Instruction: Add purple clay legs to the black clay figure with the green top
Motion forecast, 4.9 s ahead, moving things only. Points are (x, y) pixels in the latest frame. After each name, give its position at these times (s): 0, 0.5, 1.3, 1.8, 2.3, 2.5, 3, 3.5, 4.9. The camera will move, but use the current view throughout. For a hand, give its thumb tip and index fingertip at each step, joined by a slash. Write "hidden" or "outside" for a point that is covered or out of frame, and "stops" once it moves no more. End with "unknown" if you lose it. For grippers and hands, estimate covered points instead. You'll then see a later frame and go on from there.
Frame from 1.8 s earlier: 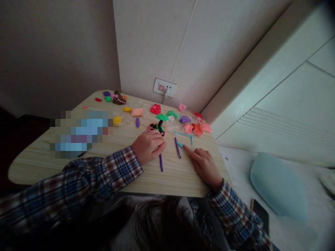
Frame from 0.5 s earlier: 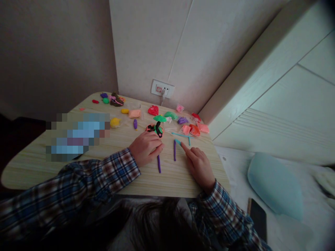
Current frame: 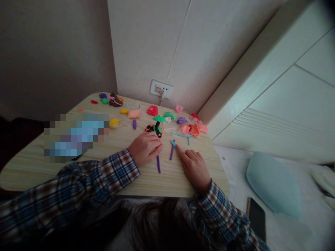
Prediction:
purple clay strip: (172, 150) (173, 151) (170, 149) (167, 147) (180, 156) (180, 157) (179, 156) (183, 157) (176, 154)
light blue plastic clay knife: (176, 146) (179, 148) (181, 144) (175, 144) (187, 150) (180, 151) (177, 153) (181, 153) (181, 148)
right hand: (183, 159)/(176, 146) (184, 160)/(178, 148) (188, 155)/(181, 143) (183, 153)/(176, 143) (196, 162)/(188, 150) (191, 160)/(183, 149) (190, 162)/(180, 153) (190, 160)/(180, 152) (191, 156)/(183, 147)

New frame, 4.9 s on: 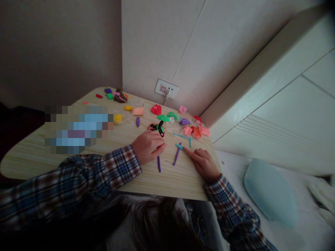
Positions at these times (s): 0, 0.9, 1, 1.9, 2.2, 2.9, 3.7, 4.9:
purple clay strip: (177, 154) (190, 158) (188, 156) (175, 143) (169, 142) (166, 142) stops
light blue plastic clay knife: (183, 149) (184, 149) (191, 149) (194, 148) stops
left hand: (166, 145)/(161, 151) (166, 145)/(162, 150) (167, 145)/(161, 150) (168, 137)/(170, 133) (168, 140)/(171, 138) (168, 137)/(169, 139) (168, 137)/(165, 141) (172, 143)/(173, 149)
right hand: (192, 158)/(184, 148) (192, 157)/(185, 147) (196, 156)/(191, 145) (177, 138)/(175, 144) (171, 138)/(168, 145) (166, 146)/(164, 148) (175, 135)/(167, 138) (174, 133)/(166, 134)

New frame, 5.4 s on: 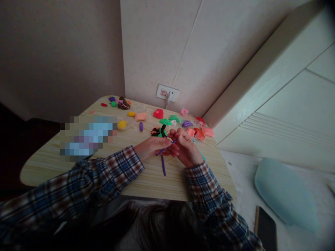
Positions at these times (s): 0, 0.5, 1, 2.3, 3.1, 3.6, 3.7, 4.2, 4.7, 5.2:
purple clay strip: (167, 146) (174, 147) (169, 144) (171, 145) (170, 146) (168, 146) (166, 145) (169, 148) (171, 145) (171, 143)
left hand: (173, 143)/(178, 150) (175, 152)/(177, 156) (172, 144)/(172, 147) (173, 148)/(174, 152) (174, 149)/(174, 150) (172, 144)/(172, 148) (172, 146)/(169, 148) (173, 144)/(175, 150) (174, 153)/(168, 153) (173, 148)/(170, 150)
right hand: (179, 136)/(179, 139) (184, 133)/(177, 133) (186, 129)/(175, 132) (177, 136)/(171, 139) (173, 140)/(168, 142) (178, 136)/(170, 137) (177, 138)/(170, 138) (175, 141)/(172, 140) (180, 135)/(177, 134) (177, 138)/(170, 137)

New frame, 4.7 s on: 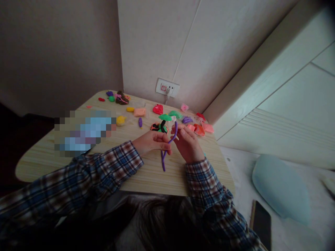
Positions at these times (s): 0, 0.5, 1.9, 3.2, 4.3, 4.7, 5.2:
purple clay strip: (171, 141) (171, 139) (168, 141) (166, 144) (167, 146) (169, 144) (161, 140)
left hand: (173, 149)/(168, 148) (173, 144)/(170, 145) (171, 134)/(164, 135) (166, 130)/(165, 132) (167, 132)/(166, 137) (170, 137)/(172, 138) (171, 135)/(170, 137)
right hand: (180, 130)/(177, 130) (177, 134)/(170, 133) (177, 132)/(171, 136) (166, 144)/(165, 145) (167, 145)/(163, 145) (169, 143)/(164, 145) (177, 131)/(169, 137)

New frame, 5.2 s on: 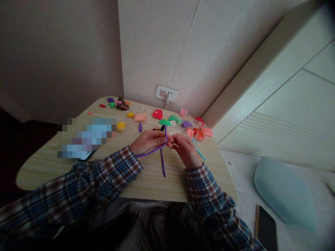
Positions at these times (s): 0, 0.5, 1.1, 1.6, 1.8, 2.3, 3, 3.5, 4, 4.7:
purple clay strip: (161, 146) (166, 153) (172, 147) (173, 146) (173, 147) (173, 149) (172, 149) (151, 159) stops
left hand: (170, 141)/(169, 143) (173, 149)/(171, 149) (173, 151)/(176, 152) (173, 153)/(175, 153) (174, 151)/(176, 153) (174, 152)/(173, 153) (176, 157)/(174, 157) (157, 158)/(153, 145) (159, 155)/(154, 141) (152, 149)/(151, 148)
right hand: (176, 136)/(169, 142) (173, 143)/(170, 143) (181, 137)/(179, 138) (185, 135)/(182, 136) (184, 135)/(182, 136) (179, 138)/(176, 139) (177, 140)/(174, 140) (170, 139)/(167, 141) (171, 138)/(168, 141) (164, 134)/(163, 130)

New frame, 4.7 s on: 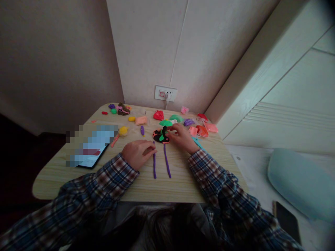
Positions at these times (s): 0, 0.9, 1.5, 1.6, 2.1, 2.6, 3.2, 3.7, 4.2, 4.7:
left hand: (156, 151)/(154, 150) (155, 162)/(159, 154) (156, 162)/(159, 154) (156, 162)/(159, 154) (156, 162)/(159, 154) (156, 162)/(159, 154) (156, 161)/(160, 154) (155, 157)/(158, 148) (157, 158)/(158, 146) (153, 161)/(157, 151)
right hand: (166, 134)/(165, 131) (165, 131)/(166, 131) (162, 133)/(163, 133) (162, 133)/(163, 133) (161, 134)/(162, 133) (161, 134)/(162, 133) (161, 135)/(162, 134) (162, 135)/(162, 133) (161, 135)/(162, 134) (170, 137)/(170, 140)

